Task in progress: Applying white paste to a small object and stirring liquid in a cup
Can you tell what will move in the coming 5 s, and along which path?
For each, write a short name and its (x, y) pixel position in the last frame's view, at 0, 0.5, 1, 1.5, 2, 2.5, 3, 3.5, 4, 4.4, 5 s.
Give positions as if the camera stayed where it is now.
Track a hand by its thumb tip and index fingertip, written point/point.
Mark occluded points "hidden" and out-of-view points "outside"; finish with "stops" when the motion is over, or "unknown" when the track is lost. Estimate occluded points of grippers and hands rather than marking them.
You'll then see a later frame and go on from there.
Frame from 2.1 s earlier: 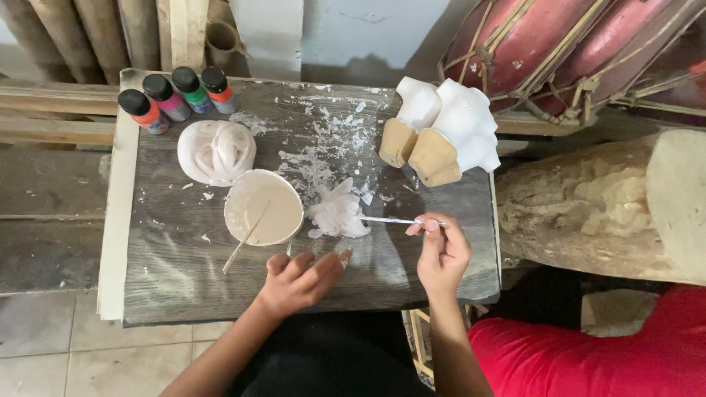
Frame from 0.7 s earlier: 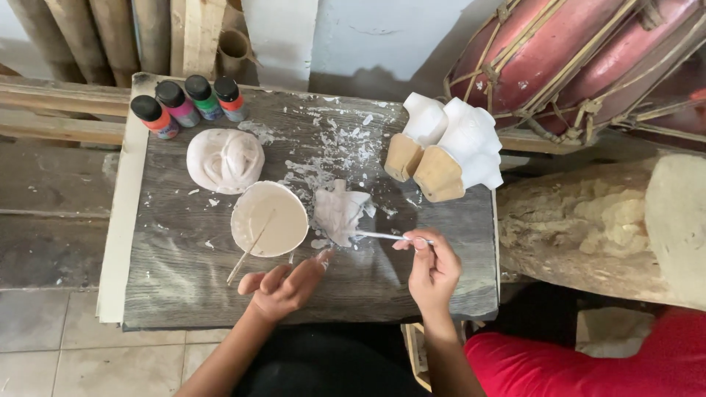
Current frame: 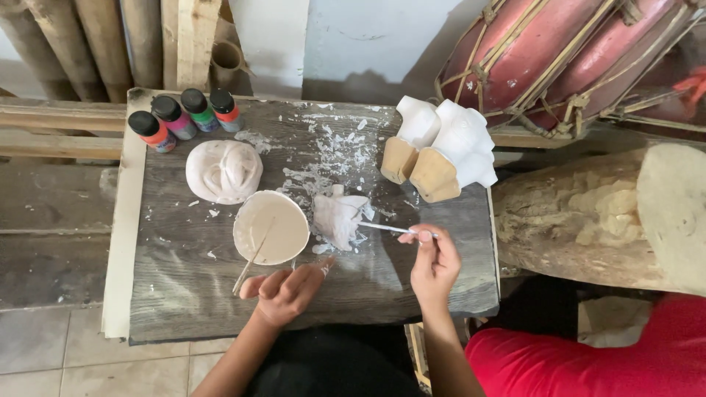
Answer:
thin white paintbrush: (395, 229) (397, 220) (380, 246) (396, 222) (398, 219) (394, 229) (394, 231) (392, 234) (394, 211) (395, 208) (392, 213)
left hand: (311, 265)/(319, 266) (328, 260)/(318, 274) (330, 262)/(319, 273) (328, 271)/(324, 271) (329, 268)/(322, 272) (328, 272)/(321, 273) (330, 269)/(323, 272) (328, 268)/(322, 272) (327, 266)/(321, 273) (326, 271)/(324, 273) (325, 273)/(323, 275)
right hand: (426, 231)/(412, 231) (425, 222)/(413, 220) (420, 243)/(406, 244) (430, 221)/(417, 223) (433, 218)/(421, 219) (423, 226)/(409, 228) (424, 229)/(411, 230) (418, 230)/(405, 234) (422, 215)/(410, 212) (425, 212)/(414, 208) (419, 222)/(408, 215)

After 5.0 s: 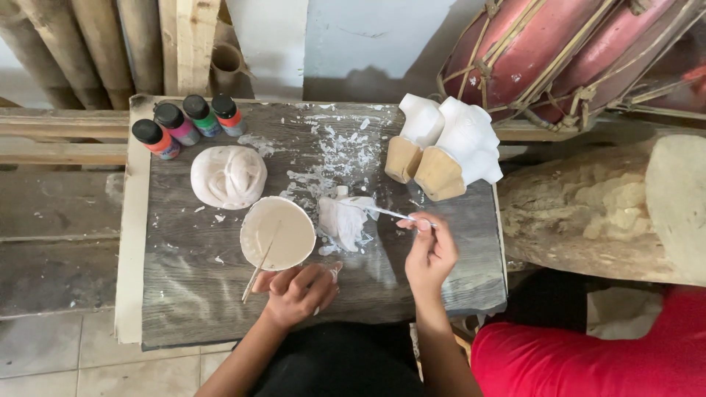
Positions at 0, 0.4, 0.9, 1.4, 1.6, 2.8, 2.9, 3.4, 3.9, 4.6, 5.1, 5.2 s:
thin white paintbrush: (397, 215) (401, 217) (405, 212) (402, 216) (413, 216) (427, 223) (427, 225) (423, 227) (420, 232) (418, 226) stops
left hand: (331, 275)/(329, 278) (333, 278)/(329, 278) (332, 276)/(328, 277) (331, 278)/(328, 279) (329, 276)/(327, 277) (334, 280)/(336, 278) (335, 281)/(338, 276) (337, 279)/(339, 271) (337, 283)/(338, 277) (329, 281)/(334, 276) (328, 271)/(341, 266) (326, 267)/(332, 273)
right hand: (425, 223)/(413, 216) (426, 224)/(414, 220) (435, 224)/(425, 218) (430, 228)/(418, 223) (446, 226)/(434, 221) (470, 228)/(463, 227) (470, 229)/(461, 228) (466, 230)/(460, 229) stops

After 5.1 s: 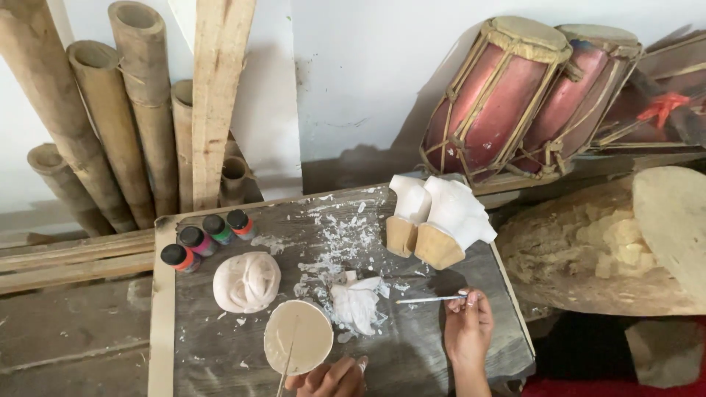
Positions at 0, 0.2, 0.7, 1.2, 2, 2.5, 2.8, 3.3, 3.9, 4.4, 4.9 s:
thin white paintbrush: (431, 299) (431, 300) (433, 300) (430, 297) (428, 298) (429, 297) (430, 301) (411, 296) hidden hidden (375, 315)
left hand: (353, 368)/(364, 361) (350, 364)/(357, 369) (358, 352)/(351, 375) (355, 356)/(355, 356) (356, 366)/(358, 360) (351, 366)/(354, 362) (331, 377)/(342, 372) outside/(357, 392) (328, 383)/(279, 387) (324, 359)/(261, 337) (322, 360)/(261, 326)
right hand: (474, 297)/(466, 297) (474, 297)/(467, 298) (475, 296)/(468, 297) (476, 299)/(468, 300) (472, 296)/(465, 297) (476, 298)/(468, 299) (473, 298)/(467, 300) (461, 292)/(448, 290) (320, 339)/(310, 333) (322, 336)/(313, 337) (425, 292)/(415, 289)

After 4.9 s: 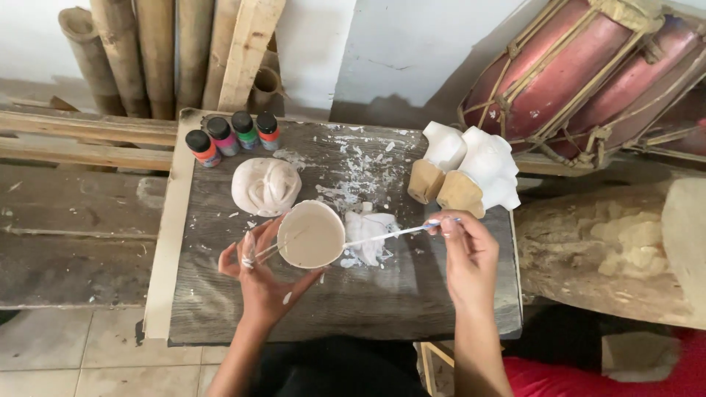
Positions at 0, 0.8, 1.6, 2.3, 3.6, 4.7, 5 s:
thin white paintbrush: (388, 235) (413, 251) (406, 228) (408, 237) (406, 235) (417, 237) (416, 235)
left hand: (325, 269)/(274, 221) (315, 278)/(236, 245) (321, 278)/(243, 243) (314, 277)/(241, 243) (312, 278)/(243, 243) stops
right hand: (445, 222)/(434, 219) (453, 244)/(444, 244) (447, 233)/(441, 230) (450, 233)/(443, 233) (450, 235)/(442, 234) (458, 236)/(451, 235) (460, 236)/(455, 234)

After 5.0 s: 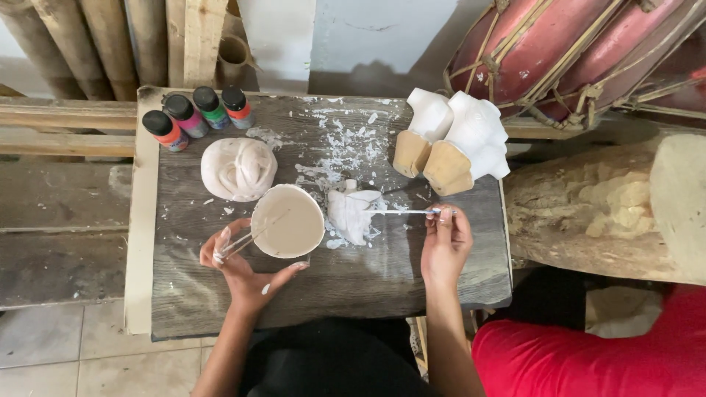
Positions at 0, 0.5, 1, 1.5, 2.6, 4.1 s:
thin white paintbrush: (402, 212) (399, 224) (400, 229) (399, 231) (402, 222) (400, 214)
left hand: (298, 264)/(221, 233) (297, 264)/(221, 233) (308, 275)/(235, 303) (342, 277)/(341, 287) (328, 271)/(327, 266) (327, 270)/(326, 269)
right hand: (447, 211)/(441, 209) (445, 215)/(439, 216) (444, 219)/(436, 220) (444, 225)/(433, 229) (448, 217)/(438, 219) (445, 208)/(435, 209)

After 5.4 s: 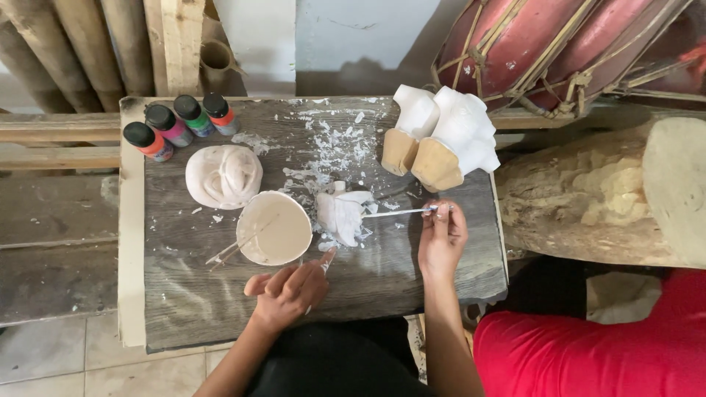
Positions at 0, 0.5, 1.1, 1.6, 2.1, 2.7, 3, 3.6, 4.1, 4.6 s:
thin white paintbrush: (398, 212) (398, 212) (399, 212) (404, 212) (405, 209) (391, 202) (397, 207) (385, 202) (378, 201) (375, 211)
left hand: (319, 277)/(317, 276) (316, 276)/(319, 274) (320, 276)/(316, 277) (317, 276)/(316, 275) (317, 273)/(322, 259) (315, 274)/(317, 269) (318, 273)/(317, 267) (316, 276)/(315, 267) (310, 277)/(310, 269) (315, 276)/(316, 270)
right hand: (445, 208)/(435, 209) (446, 209)/(436, 210) (447, 210)/(436, 211) (449, 210)/(438, 211) (448, 209)/(439, 210) (433, 201)/(425, 202) (429, 199)/(420, 201) (417, 193)/(405, 197) (403, 192)/(390, 196) (400, 195)/(386, 201)

